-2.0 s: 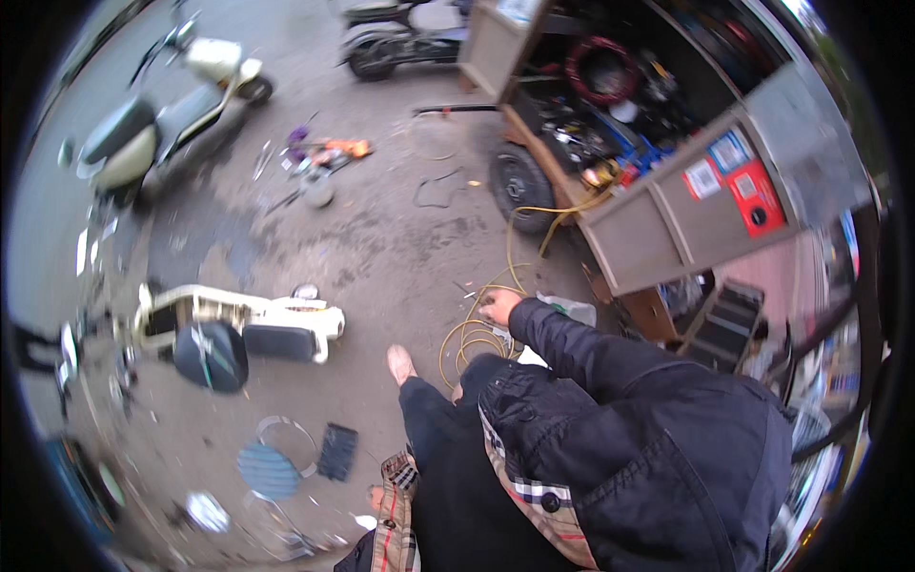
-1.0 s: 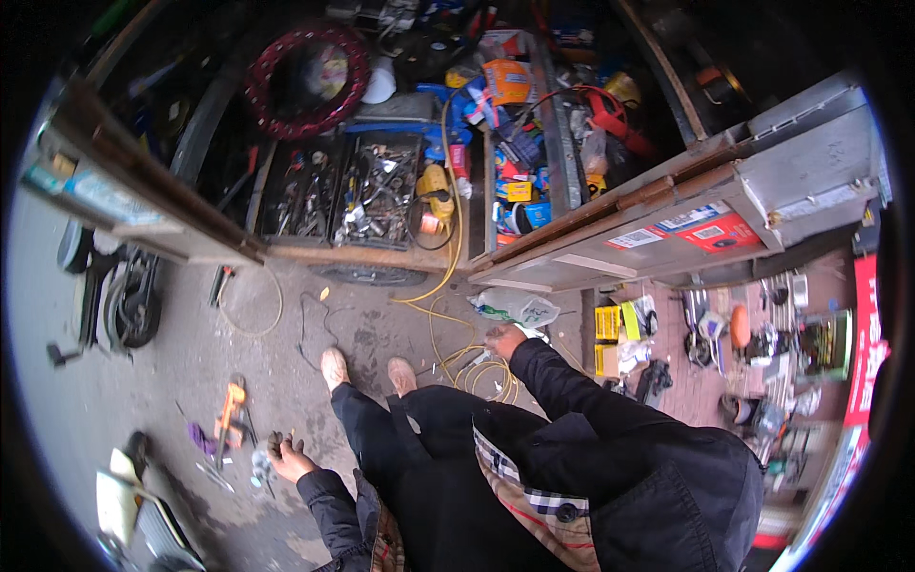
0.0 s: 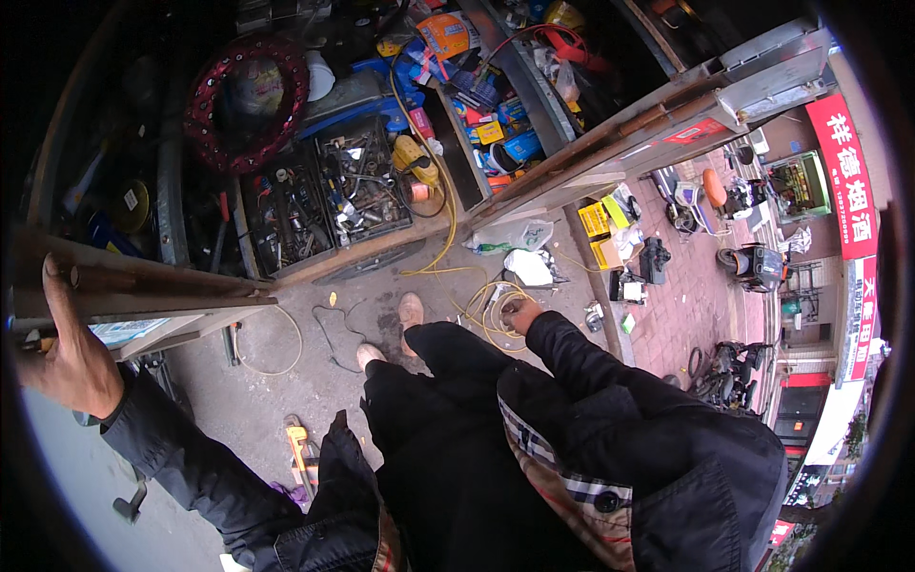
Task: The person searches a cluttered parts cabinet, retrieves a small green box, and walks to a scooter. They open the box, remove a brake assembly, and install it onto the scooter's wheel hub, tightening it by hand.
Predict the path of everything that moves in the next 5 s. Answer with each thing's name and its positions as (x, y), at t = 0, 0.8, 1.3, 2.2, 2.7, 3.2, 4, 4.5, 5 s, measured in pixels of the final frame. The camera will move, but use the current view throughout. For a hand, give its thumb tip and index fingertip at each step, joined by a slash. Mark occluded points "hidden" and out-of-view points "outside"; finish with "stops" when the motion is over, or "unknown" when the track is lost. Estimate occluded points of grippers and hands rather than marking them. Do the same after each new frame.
cabinet door with blue QR stickers: (136, 323) (106, 325) (125, 345) stops
right hand: (498, 317)/(499, 312) (487, 322)/(485, 316) (477, 312)/(478, 308) (480, 306)/(477, 302) (467, 314)/(469, 311) (480, 326)/(481, 320) (432, 290)/(431, 286) (412, 290)/(409, 285) (416, 280)/(414, 275)

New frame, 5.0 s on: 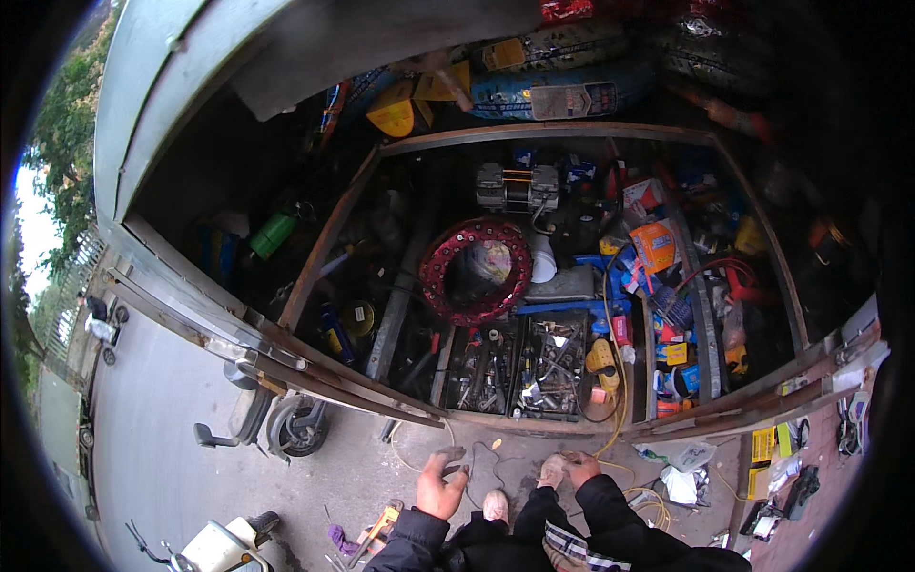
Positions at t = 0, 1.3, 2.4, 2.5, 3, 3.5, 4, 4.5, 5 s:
left hand: (465, 470)/(461, 451) (474, 488)/(471, 471) (484, 487)/(482, 470) (487, 488)/(487, 472) (492, 494)/(497, 480) (548, 514)/(559, 501) (650, 556)/(660, 545) (707, 563)/(712, 554) (733, 554)/(735, 546)
right hand: (562, 462)/(563, 456) (570, 484)/(572, 479) (576, 476)/(580, 473) (581, 474)/(586, 470) (600, 523)/(603, 517) outside outside outside outside

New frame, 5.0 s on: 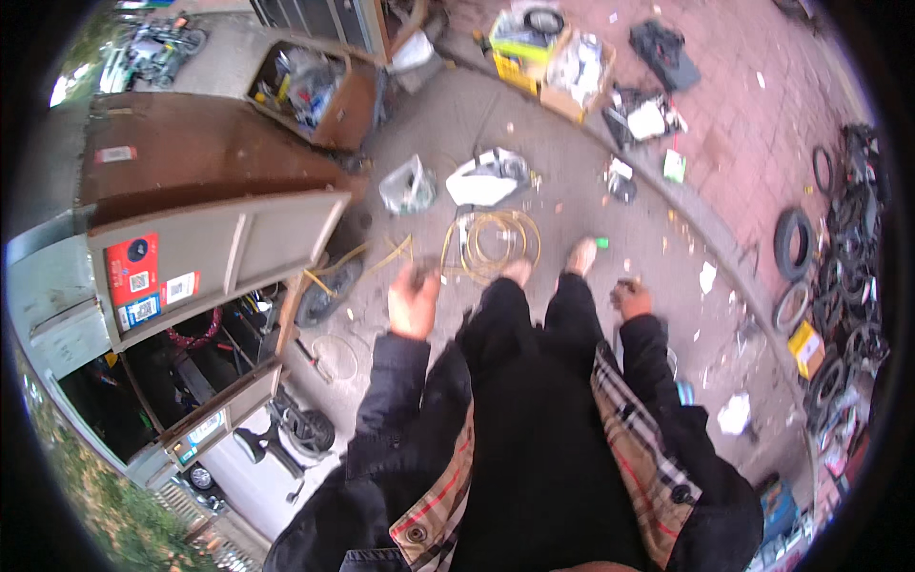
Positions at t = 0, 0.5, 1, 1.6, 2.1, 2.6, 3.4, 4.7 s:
left hand: (436, 280)/(436, 266) (484, 255)/(476, 247) (434, 170)/(430, 165) (402, 129)/(398, 130) (411, 91)/(406, 98) (404, 91)/(399, 95) (396, 88)/(396, 95) (517, 96)/(517, 98)
right hand: (617, 291)/(617, 287) (633, 207)/(631, 203) (592, 108)/(592, 108) outside outside outside outside/(406, 15) (547, 61)/(547, 60)

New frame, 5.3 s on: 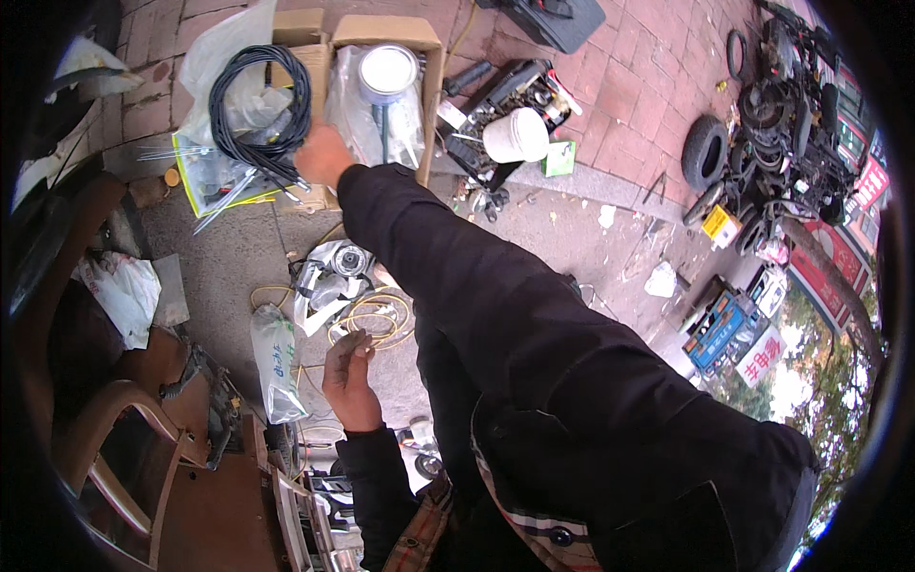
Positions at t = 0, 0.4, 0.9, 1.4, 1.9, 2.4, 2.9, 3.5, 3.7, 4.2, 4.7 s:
small green and white box: (560, 159) (560, 159) (560, 159) (547, 195) (479, 483) (540, 533) (486, 525) (523, 515) (537, 510) (552, 489) (579, 474)
ring-shaped brake shoe assembly: hidden hidden hidden hidden hidden hidden hidden (524, 515) (538, 509) (562, 493) (579, 480)
left hand: (358, 349)/(355, 334) (349, 361)/(346, 346) (469, 326)/(468, 315) (502, 301)/(497, 291) (480, 494)/(453, 472) (540, 540)/(536, 529) (487, 526)/(489, 530) (517, 517)/(531, 513) (529, 512)/(545, 508) (550, 491)/(560, 491) (577, 473)/(588, 473)
right hand: (301, 152)/(308, 130) (400, 204)/(399, 182) (561, 218)/(598, 198) (542, 208)/(554, 186) (499, 498)/(470, 480) (529, 532)/(523, 533) (485, 526)/(483, 520) (517, 518)/(525, 514) (532, 514)/(533, 510) (552, 492)/(549, 486) (578, 483)/(575, 480)

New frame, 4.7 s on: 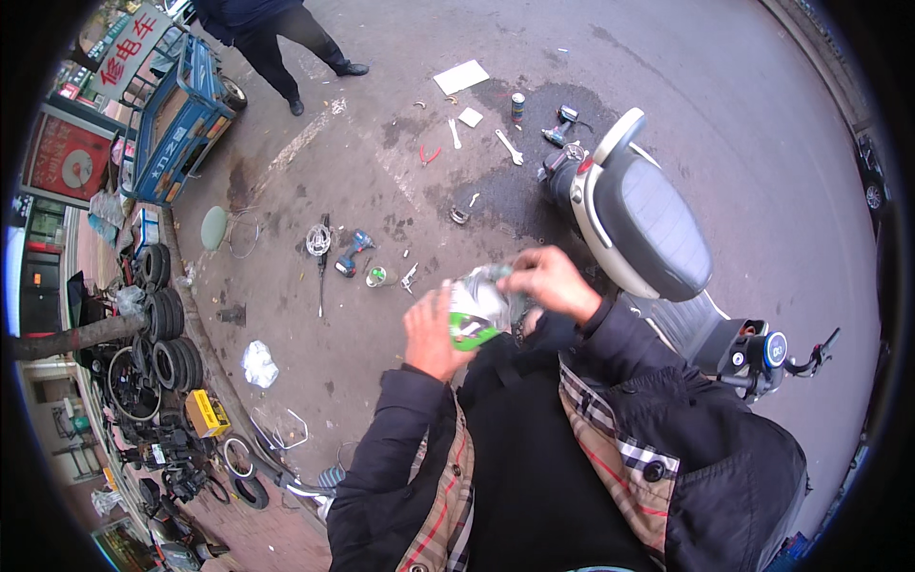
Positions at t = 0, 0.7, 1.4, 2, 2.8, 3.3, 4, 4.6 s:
small green and white box: (473, 315) (373, 145) (399, 80) (369, 114) (369, 95) (365, 94) (372, 91) (379, 84)
ring-shaped brake shoe assembly: (493, 286) (511, 71) (501, 25) outside outside outside outside outside
left hand: (471, 346)/(440, 282) (406, 149)/(353, 142) (416, 76)/(385, 80) (394, 99)/(352, 118) (390, 82)/(355, 108) (387, 85)/(351, 105) (388, 81)/(355, 98) (396, 71)/(370, 85)
right hand: (507, 282)/(512, 278) (532, 70)/(526, 77) (511, 22)/(515, 28) outside outside outside outside outside

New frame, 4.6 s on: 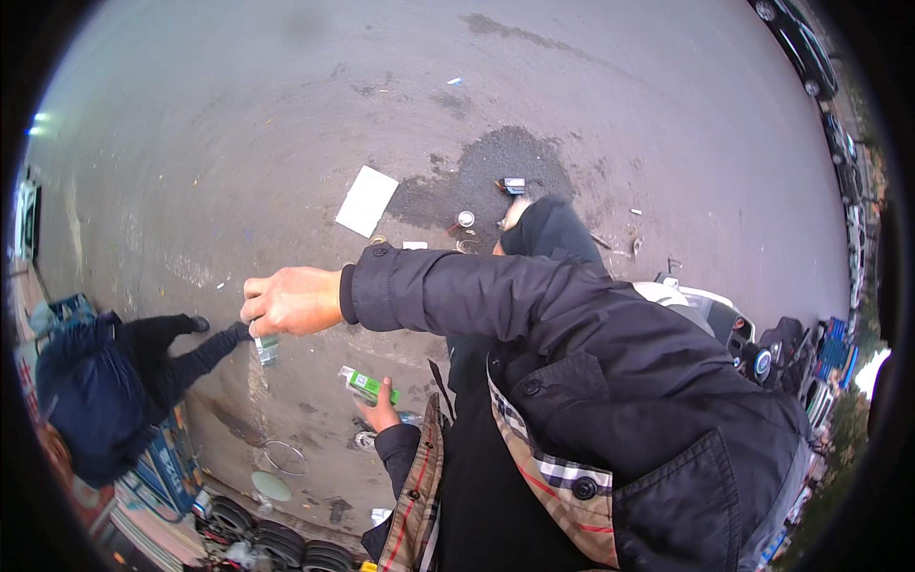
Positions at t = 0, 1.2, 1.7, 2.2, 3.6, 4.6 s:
small green and white box: (369, 388) (461, 236) (547, 234) (557, 187) (447, 132) (427, 196)
ring-shaped brake shoe assembly: (266, 343) (328, 101) (263, 160) (235, 334) stops
left hand: (385, 380)/(354, 387) (498, 154)/(463, 211) (552, 155)/(563, 212) (558, 85)/(582, 149) (659, 170)/(666, 194) (556, 248)/(547, 265)
right hand: (280, 335)/(273, 331) outside (279, 29)/(254, 27) (387, 52)/(355, 66) (488, 150)/(463, 138) (388, 266)/(324, 247)

